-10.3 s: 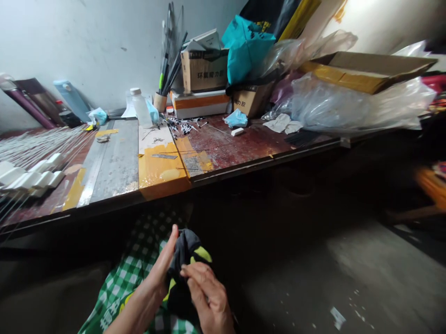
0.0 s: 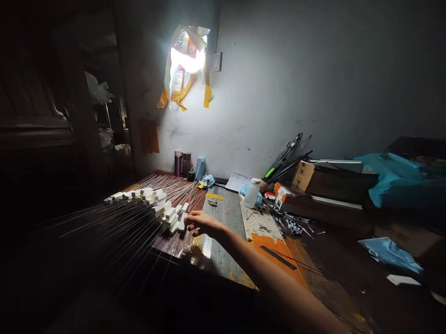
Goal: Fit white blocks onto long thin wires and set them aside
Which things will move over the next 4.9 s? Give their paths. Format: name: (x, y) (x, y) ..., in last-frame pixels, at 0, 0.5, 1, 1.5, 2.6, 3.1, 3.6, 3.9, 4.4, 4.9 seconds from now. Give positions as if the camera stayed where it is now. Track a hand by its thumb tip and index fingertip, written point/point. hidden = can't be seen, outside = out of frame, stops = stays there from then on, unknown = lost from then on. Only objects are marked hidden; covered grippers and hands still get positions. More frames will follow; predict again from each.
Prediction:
small white block: (183, 221) (227, 254) (274, 332) outside outside outside outside outside outside (275, 333)
long thin wire: (190, 199) (236, 243) (276, 319) outside outside outside outside outside outside outside
right hand: (182, 218)/(183, 222) (242, 271)/(244, 267) outside outside outside outside outside outside outside outside

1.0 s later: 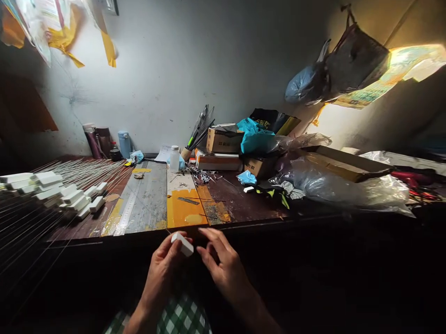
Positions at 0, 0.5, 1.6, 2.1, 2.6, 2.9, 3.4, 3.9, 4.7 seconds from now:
small white block: (183, 245) (213, 266) (202, 252) (200, 249) (202, 249) (199, 249) (193, 247) (188, 247) (201, 244)
long thin wire: (169, 232) (206, 243) (210, 261) (209, 260) (209, 260) (207, 260) (202, 258) (197, 257) (210, 254)
left hand: (180, 239)/(184, 232) (216, 253)/(219, 256) (205, 237)/(207, 247) (202, 234)/(203, 247) (203, 232)/(203, 246) (200, 233)/(200, 247) (195, 232)/(196, 244) (190, 231)/(192, 243) (204, 231)/(205, 241)
right hand: (199, 252)/(194, 237) (223, 279)/(214, 280) (214, 267)/(210, 271) (213, 266)/(212, 276) (213, 264)/(212, 274) (212, 265)/(211, 278) (206, 262)/(205, 275) (203, 261)/(201, 274) (214, 259)/(215, 269)

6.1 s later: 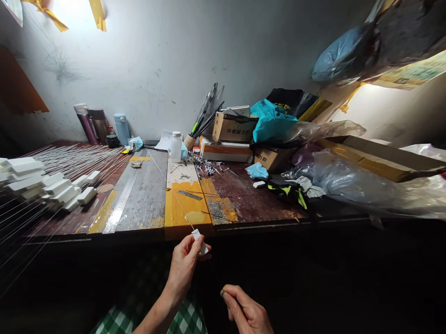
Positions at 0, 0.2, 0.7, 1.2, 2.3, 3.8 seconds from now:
right hand: (223, 290)/(218, 296) (220, 279)/(213, 283) (212, 264)/(211, 276) (210, 268)/(211, 281) (223, 294)/(219, 306) (218, 274)/(213, 288)

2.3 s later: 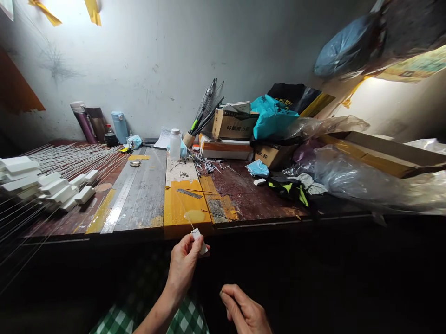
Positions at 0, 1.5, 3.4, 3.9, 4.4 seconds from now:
small white block: (199, 241) (199, 243) (213, 240) (244, 283) outside
long thin wire: (210, 268) (208, 265) (206, 221) (237, 255) (280, 302)
left hand: (203, 236)/(206, 244) (203, 238)/(205, 244) (219, 243)/(221, 232) unknown
right hand: (223, 293)/(220, 305) (218, 273)/(213, 287) unknown

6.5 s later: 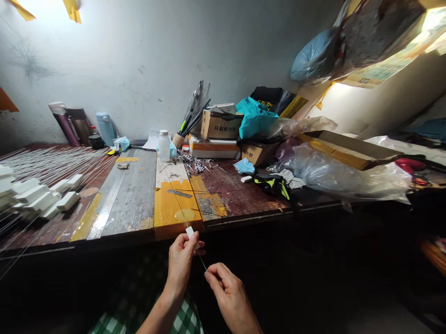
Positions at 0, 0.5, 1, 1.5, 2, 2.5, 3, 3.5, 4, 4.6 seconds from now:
long thin wire: (202, 261) (201, 265) (197, 268) (199, 270) (203, 262) (200, 262) (199, 267) (196, 268) stops
left hand: (199, 232)/(198, 240) (197, 233)/(196, 243) (192, 234)/(193, 243) (196, 232)/(195, 239) (199, 231)/(198, 239) (198, 232)/(198, 242) (196, 235)/(195, 245) (194, 237)/(193, 248) stops
right hand: (207, 272)/(207, 281) (203, 274)/(205, 287) (205, 287)/(207, 303) unknown

